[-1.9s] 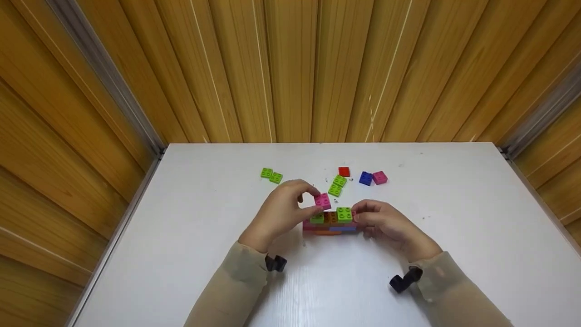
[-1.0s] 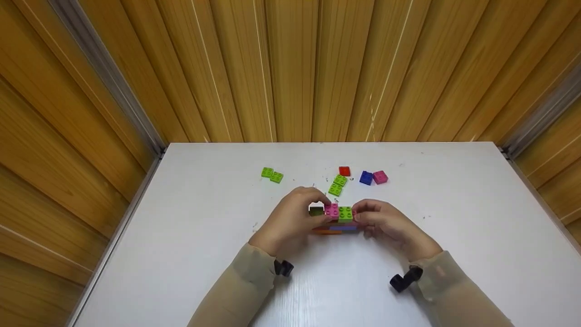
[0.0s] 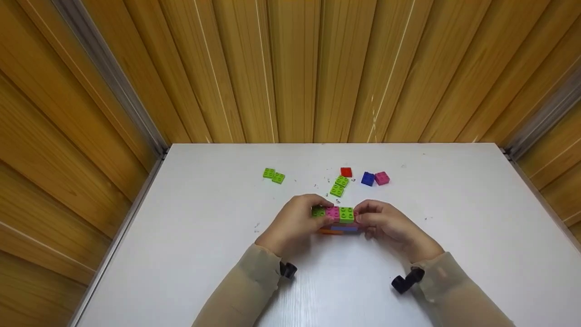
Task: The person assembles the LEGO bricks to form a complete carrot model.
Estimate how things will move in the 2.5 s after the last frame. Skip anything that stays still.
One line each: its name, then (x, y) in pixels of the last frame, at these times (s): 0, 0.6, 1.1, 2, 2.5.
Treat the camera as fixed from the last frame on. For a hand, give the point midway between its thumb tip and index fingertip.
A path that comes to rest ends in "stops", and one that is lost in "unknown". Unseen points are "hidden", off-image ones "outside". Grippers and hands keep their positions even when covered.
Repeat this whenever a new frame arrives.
left hand: (338, 218) (343, 217) (344, 220) (349, 218) (356, 180)

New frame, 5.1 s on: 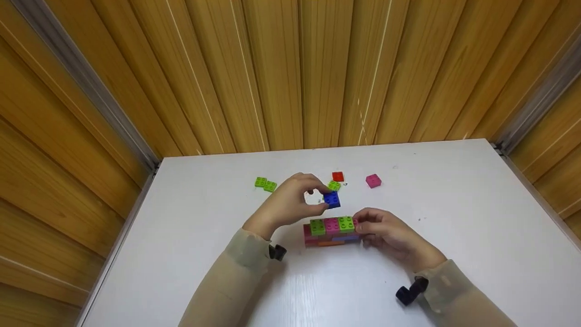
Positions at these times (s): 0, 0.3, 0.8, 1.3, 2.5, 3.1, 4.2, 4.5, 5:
blue square LEGO brick: (331, 199) (325, 206) (321, 214) stops
left hand: (335, 204) (328, 210) (325, 217) (324, 219) (328, 221) (328, 222) (319, 229) stops
right hand: (358, 228) (358, 228) (356, 227) (356, 226) (353, 227) (354, 226) (372, 206) (386, 180) (378, 180)

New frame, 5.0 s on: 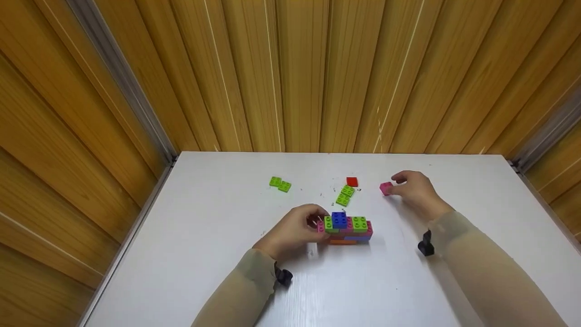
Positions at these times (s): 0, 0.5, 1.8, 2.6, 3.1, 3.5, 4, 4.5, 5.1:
pink square LEGO brick: (387, 188) (385, 189) (362, 204) (354, 218) stops
right hand: (393, 188) (393, 193) (367, 207) (358, 219) (358, 221) (358, 222) (357, 222) (368, 229) (369, 231)

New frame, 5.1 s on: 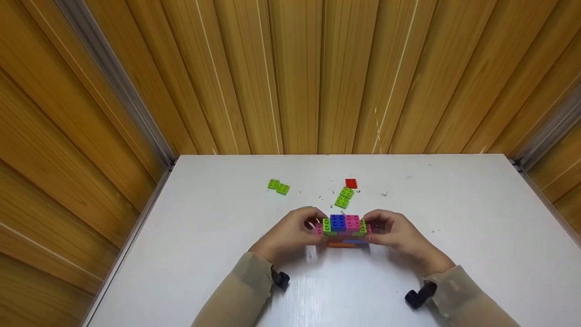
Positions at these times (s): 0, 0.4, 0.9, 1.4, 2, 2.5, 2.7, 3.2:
lime green square LEGO plate: (274, 184) (274, 184) (274, 184) (273, 184) (274, 187) (306, 199) (315, 202) (328, 214)
left hand: (332, 233) (301, 205) (276, 184) (275, 187) (280, 191) (312, 204) (320, 208) (332, 220)

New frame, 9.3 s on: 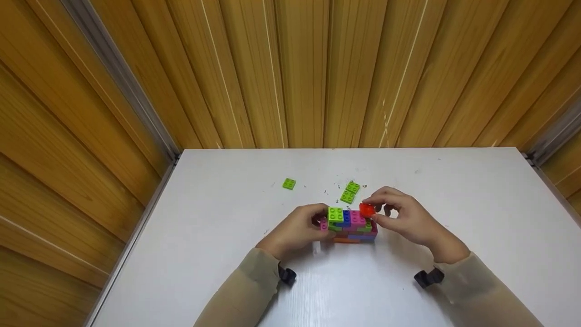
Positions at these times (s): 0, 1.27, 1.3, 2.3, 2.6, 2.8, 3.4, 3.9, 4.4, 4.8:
left hand: (340, 229) (342, 229) (342, 229) (341, 229) (343, 230) (343, 230) (341, 229) (336, 228) (299, 192) (294, 186)
right hand: (372, 214) (366, 217) (367, 217) (364, 219) (367, 217) (371, 218) (372, 230) stops

